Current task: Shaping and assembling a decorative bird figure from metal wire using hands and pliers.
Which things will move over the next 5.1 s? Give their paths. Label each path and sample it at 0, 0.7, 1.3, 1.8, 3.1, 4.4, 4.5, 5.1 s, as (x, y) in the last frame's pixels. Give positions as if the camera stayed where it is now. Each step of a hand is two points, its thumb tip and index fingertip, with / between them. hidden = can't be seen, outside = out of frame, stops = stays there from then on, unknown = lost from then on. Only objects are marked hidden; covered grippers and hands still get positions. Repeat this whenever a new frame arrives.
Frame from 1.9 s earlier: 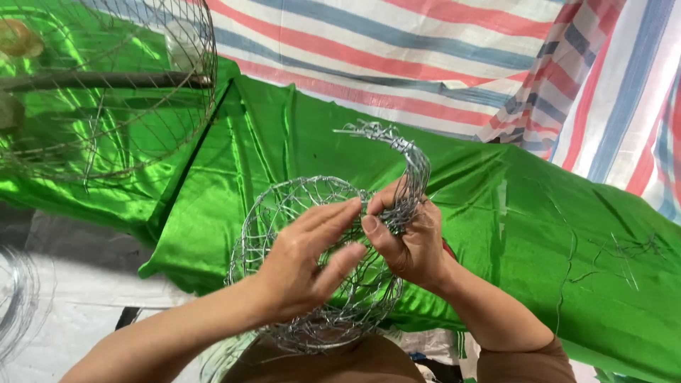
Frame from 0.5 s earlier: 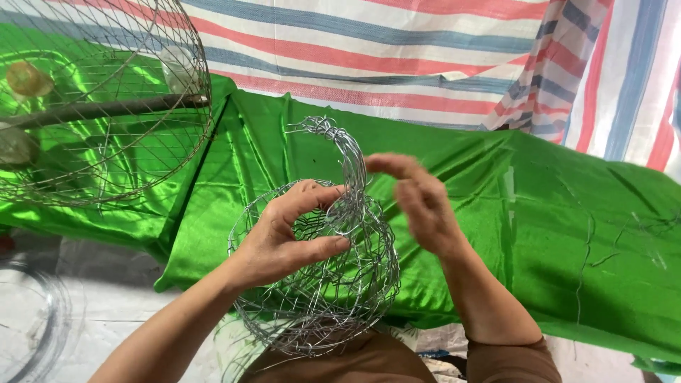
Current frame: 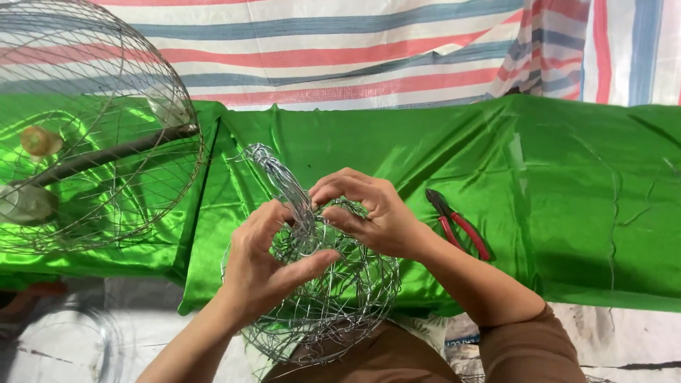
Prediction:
silver wire bird figure: (314, 271) (315, 268) (313, 273) (308, 270) (304, 274) (295, 271) (297, 271) (308, 260)
left hand: (335, 257)/(312, 219) (314, 259)/(311, 219) (321, 247)/(329, 204) (332, 243)/(324, 216) (351, 262)/(337, 221) (311, 246)/(294, 223) (311, 241)/(295, 218) (307, 228)/(285, 200)
right hand: (320, 217)/(315, 207) (332, 266)/(315, 217) (330, 262)/(336, 235) (332, 260)/(337, 238) (341, 253)/(346, 215) (342, 210)/(338, 174) (346, 207)/(337, 177) (340, 173)/(323, 161)

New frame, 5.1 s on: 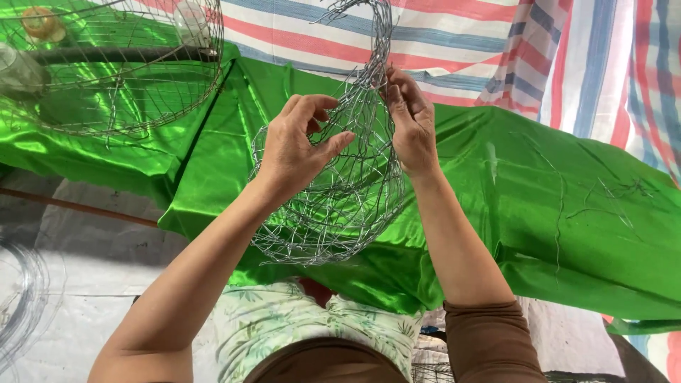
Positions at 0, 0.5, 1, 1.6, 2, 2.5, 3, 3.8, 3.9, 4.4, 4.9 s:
silver wire bird figure: (338, 168) (337, 171) (335, 172) (342, 161) (339, 161) (330, 160) (337, 145) (342, 140) (345, 139) (345, 143) (344, 147)
left hand: (347, 136)/(336, 104) (349, 102)/(354, 101) (355, 95)/(353, 106) (362, 93)/(358, 76) (374, 150)/(356, 80) (333, 139)/(323, 80) (334, 117)/(341, 85) (363, 119)/(348, 83) (364, 107)/(353, 90) (359, 102)/(355, 86) (357, 103)/(353, 90)
right hand: (390, 90)/(379, 77) (375, 107)/(373, 87) (367, 109)/(372, 74) (365, 111)/(373, 85) (381, 116)/(401, 49) (346, 143)/(347, 79) (343, 121)/(351, 68) (348, 110)/(354, 69) (348, 106)/(359, 67) (337, 129)/(359, 63) (364, 69)/(353, 54)

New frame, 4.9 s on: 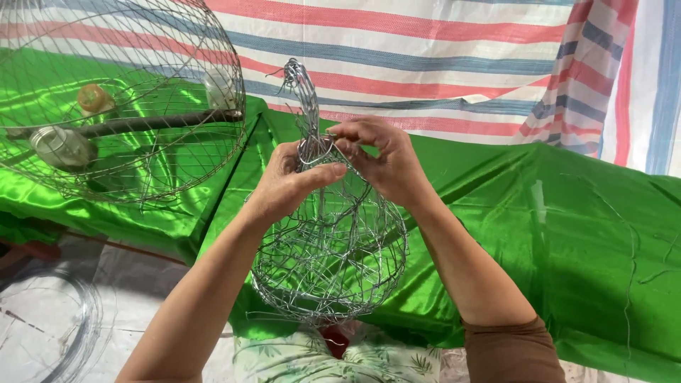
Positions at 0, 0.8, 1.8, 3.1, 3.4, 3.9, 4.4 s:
silver wire bird figure: (326, 221) (320, 225) (315, 228) (301, 241) (297, 246) (294, 245) (291, 241)
left hand: (336, 176)/(339, 156) (339, 181)/(341, 162) (343, 181)/(349, 169) (330, 214)/(341, 180) (329, 220)/(347, 184) (327, 209)/(311, 139) (320, 203)/(300, 131)
right hand: (339, 143)/(327, 130) (344, 138)/(334, 131) (350, 141)/(359, 149) (338, 170)/(329, 171) (334, 168)/(323, 165) (322, 166)/(327, 168) (318, 168)/(328, 166)

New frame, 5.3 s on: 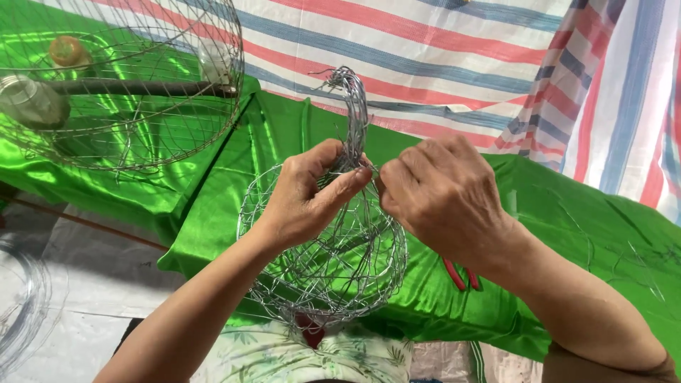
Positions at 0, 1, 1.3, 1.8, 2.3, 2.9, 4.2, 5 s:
silver wire bird figure: (328, 226) (323, 259) (331, 258) (338, 254) (346, 247) (354, 245) (357, 239) (334, 276)
left hand: (367, 175)/(365, 173) (347, 200)/(382, 190) (361, 183)/(389, 183) (374, 182)/(386, 181) (395, 243)/(411, 170) (423, 254)/(431, 194) (424, 249)/(423, 185) (320, 283)/(390, 205)
right hand: (385, 168)/(400, 175) (360, 194)/(362, 207) (361, 203)/(358, 199) (375, 225)/(362, 172) (402, 206)/(395, 151) (425, 197)/(453, 176) (427, 180)/(439, 170) (442, 219)/(406, 188)

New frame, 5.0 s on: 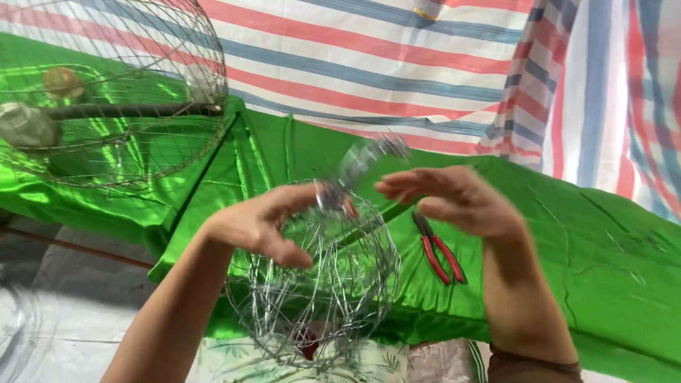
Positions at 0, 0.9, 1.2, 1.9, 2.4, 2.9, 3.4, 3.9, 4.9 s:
silver wire bird figure: (321, 261) (336, 240) (340, 226) (331, 216) (332, 214) (332, 208) (326, 214) (340, 208) (337, 206)
left hand: (309, 266)/(368, 196) (361, 238)/(376, 178) (383, 224)/(384, 181) (396, 208)/(367, 163) (399, 209)/(371, 171) (405, 196)/(371, 150) (386, 189)/(371, 137) (369, 184)/(385, 144) (378, 199)/(383, 146)
right hand: (416, 207)/(383, 183) (368, 204)/(360, 184) (368, 191)/(401, 190) (399, 183)/(379, 146) (377, 175)/(391, 166) (383, 165)/(398, 152) (387, 172)/(393, 131) (383, 159)/(384, 151) (383, 153)/(385, 149)

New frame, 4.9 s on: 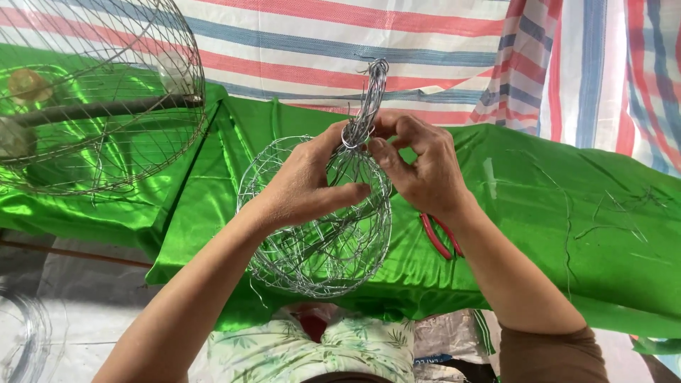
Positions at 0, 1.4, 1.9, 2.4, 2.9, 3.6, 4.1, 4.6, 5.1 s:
silver wire bird figure: (321, 202) (314, 200) (318, 204) (320, 202) (315, 206) (313, 206) (325, 194) (345, 186) (340, 191)
left hand: (366, 190)/(367, 128) (359, 166)/(359, 161) (395, 140)/(396, 142) (389, 133)/(396, 123) (389, 135)/(379, 133) (387, 126)/(376, 134) (395, 126)/(382, 117) (399, 149)/(396, 131) (400, 201)/(376, 143)
right hand: (365, 138)/(368, 132) (359, 134)/(350, 134) (360, 148)/(362, 144) (398, 168)/(458, 117) (337, 164)/(358, 149) (369, 163)/(377, 160) (384, 151)/(389, 152) (396, 171)/(404, 171) (401, 176)/(410, 166)

